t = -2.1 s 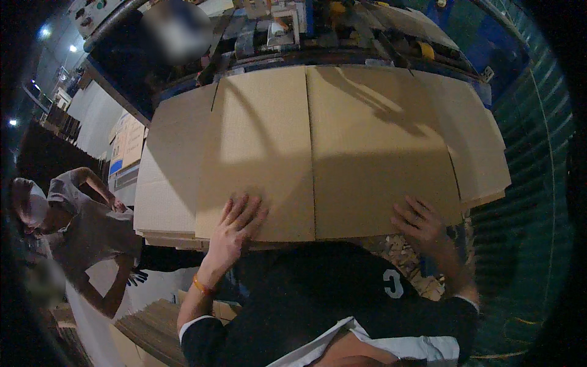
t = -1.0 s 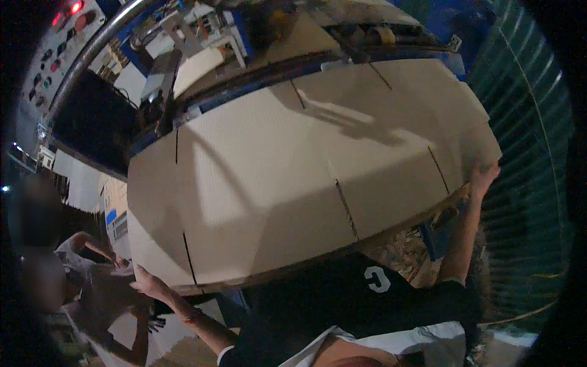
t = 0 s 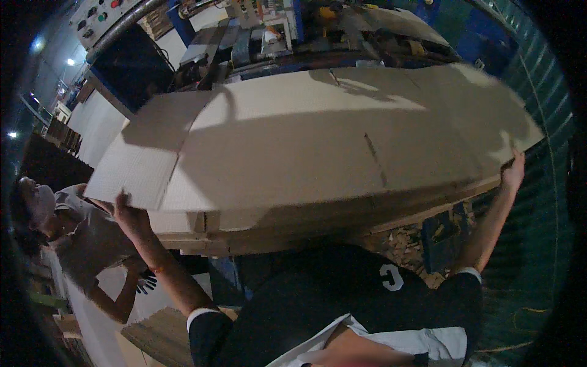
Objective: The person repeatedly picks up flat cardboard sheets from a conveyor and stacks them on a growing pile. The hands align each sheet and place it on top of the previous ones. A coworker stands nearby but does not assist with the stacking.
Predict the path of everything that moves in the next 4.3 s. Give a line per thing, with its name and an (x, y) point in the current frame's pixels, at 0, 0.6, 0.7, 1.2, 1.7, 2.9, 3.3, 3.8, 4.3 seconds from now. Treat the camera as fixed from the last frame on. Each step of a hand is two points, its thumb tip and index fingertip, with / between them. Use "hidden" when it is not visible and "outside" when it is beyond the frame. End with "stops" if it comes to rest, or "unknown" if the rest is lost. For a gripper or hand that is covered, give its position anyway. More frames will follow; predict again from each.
brown cardboard sheet: (316, 142) (317, 147) (316, 141) (299, 74) (285, 35) hidden hidden hidden hidden
brown cardboard sheet: (303, 218) (303, 218) (303, 218) (303, 218) (299, 154) (315, 150) (307, 109) (290, 54) hidden
brown cardboard sheet: hidden hidden hidden hidden hidden (175, 162) (175, 162) (175, 162) (274, 150)
left hand: (122, 192)/(109, 186) (244, 226)/(253, 205) (239, 220)/(250, 198) (233, 113)/(229, 86) (163, 218)/(154, 224) (245, 223)/(256, 205) (231, 179)/(234, 147) (230, 116)/(214, 92) (163, 202)/(150, 215)
right hand: (516, 145)/(514, 135) (405, 222)/(393, 205) (401, 213)/(390, 192) (364, 108)/(359, 84) (481, 164)/(482, 155) (403, 225)/(391, 212) (387, 170)/(379, 141) (377, 108)/(371, 88) (482, 152)/(482, 152)

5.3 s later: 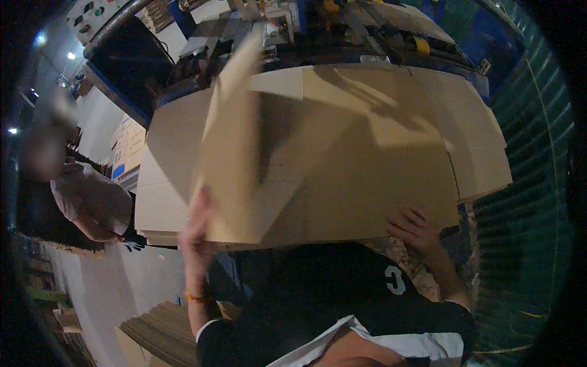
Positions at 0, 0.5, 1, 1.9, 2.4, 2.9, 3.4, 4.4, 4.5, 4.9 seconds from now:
brown cardboard sheet: (326, 156) (315, 129) (287, 61) hidden hidden hidden hidden hidden hidden hidden
brown cardboard sheet: (170, 165) (170, 165) (170, 165) (267, 141) (318, 145) (312, 105) (297, 42) hidden hidden hidden
brown cardboard sheet: hidden hidden hidden (299, 208) (299, 208) (299, 208) (299, 208) (301, 144) (309, 150) (319, 145)
left hand: (213, 221)/(208, 198) (233, 206)/(239, 179) (233, 96)/(220, 80) (124, 210)/(120, 209) (243, 225)/(260, 205) (231, 177)/(241, 149) (216, 134)/(199, 109) (132, 207)/(128, 201) (154, 219)/(144, 208) (243, 223)/(258, 199)
right hand: (401, 236)/(393, 229) (402, 198)/(397, 166) (389, 97)/(388, 79) (507, 161)/(510, 152) (406, 229)/(400, 214) (395, 170)/(387, 137) (407, 123)/(408, 101) (506, 176)/(514, 169) (455, 211)/(464, 194) (407, 218)/(399, 199)

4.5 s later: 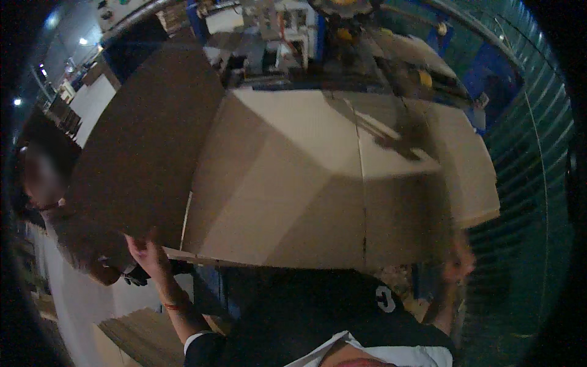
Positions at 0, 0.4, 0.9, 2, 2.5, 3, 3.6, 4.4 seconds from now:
brown cardboard sheet: (316, 179) (323, 173) (313, 170) (321, 160) (314, 145) (305, 96) hidden hidden
brown cardboard sheet: (472, 170) (472, 170) (472, 170) (472, 170) (472, 170) (472, 170) (288, 174) (296, 159)
left hand: (153, 230)/(144, 217) (244, 244)/(262, 221) (195, 151)/(191, 147) (227, 164)/(212, 135) (252, 218)/(252, 188) (257, 114)/(250, 96) (167, 198)/(144, 213) (131, 195)/(132, 190)
right hand: (448, 243)/(458, 227) (402, 247)/(397, 230) (432, 141)/(426, 143) (429, 167)/(434, 145) (411, 211)/(413, 181) (393, 124)/(398, 110) (455, 168)/(461, 156) (495, 185)/(502, 172)

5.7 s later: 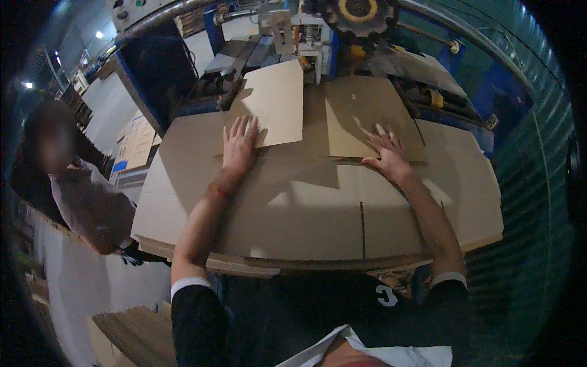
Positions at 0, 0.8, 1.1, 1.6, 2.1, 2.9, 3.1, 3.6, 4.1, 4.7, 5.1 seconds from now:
brown cardboard sheet: (321, 197) (301, 184) (297, 187) (304, 174) (329, 209) (322, 114) (319, 81) hidden hidden hidden hidden
brown cardboard sheet: hidden hidden hidden (322, 182) (322, 182) (322, 182) (322, 182) (271, 195) (254, 198) (325, 196) (319, 158)
left hand: (255, 140)/(253, 119) (184, 223)/(159, 230) (174, 216)/(145, 215) (122, 163)/(89, 156) (199, 251)/(196, 229) (251, 152)/(257, 125) (258, 137)/(249, 105) (184, 218)/(157, 221) (121, 220)/(121, 216) (239, 253)/(251, 234) (235, 229)/(248, 200)
right hand: (366, 159)/(372, 134) (473, 219)/(483, 216) (479, 216)/(490, 212) (490, 214)/(501, 213) (432, 276)/(437, 260) (397, 166)/(395, 148) (403, 153)/(408, 136) (479, 214)/(487, 211) (502, 203)/(505, 196) (391, 273)/(385, 262) (394, 235)/(393, 205)

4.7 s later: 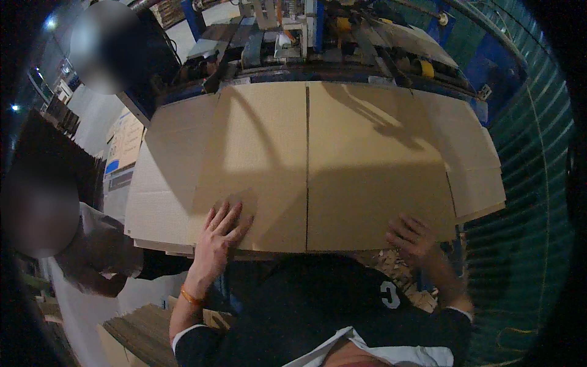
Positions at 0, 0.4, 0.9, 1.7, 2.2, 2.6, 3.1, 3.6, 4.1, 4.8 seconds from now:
brown cardboard sheet: (321, 167) (311, 126) (278, 67) hidden hidden hidden hidden hidden hidden hidden
brown cardboard sheet: (167, 174) (167, 174) (167, 174) (271, 182) (280, 205) (319, 172) (319, 122) (300, 52) hidden hidden
brown cardboard sheet: hidden hidden hidden hidden hidden (163, 172) (163, 172) (163, 172) (269, 173) (269, 183)
left hand: (237, 238)/(248, 217) (231, 213)/(240, 181) (256, 107)/(248, 82) (173, 213)/(154, 221) (123, 219)/(117, 214) (252, 241)/(267, 223) (243, 196)/(259, 170) (245, 132)/(228, 101) (176, 218)/(155, 229) (127, 210)/(129, 208)
right hand: (395, 246)/(388, 235) (395, 206)/(391, 175) (393, 125)/(387, 106) (457, 174)/(461, 159) (516, 208)/(521, 200) (403, 236)/(394, 227) (398, 190)/(395, 159) (408, 145)/(407, 126) (476, 192)/(485, 193) (518, 188)/(523, 183)

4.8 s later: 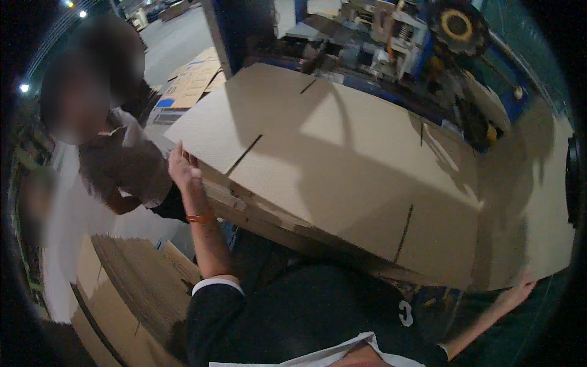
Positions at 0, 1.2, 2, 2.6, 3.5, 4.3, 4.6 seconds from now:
brown cardboard sheet: (349, 170) (402, 148) (406, 162) (409, 165) (397, 141) (397, 62) hidden
left hand: (180, 142)/(182, 141) (290, 207)/(307, 192) (352, 135)/(350, 139) (356, 156)/(347, 153) (304, 181)/(324, 165) (258, 142)/(232, 122) (224, 174)/(197, 172)
right hand: (529, 267)/(533, 266) (449, 208)/(450, 202) (464, 154)/(461, 163) (462, 153)/(455, 158) (435, 244)/(453, 209) (487, 229)/(494, 224) (489, 261)/(496, 262)

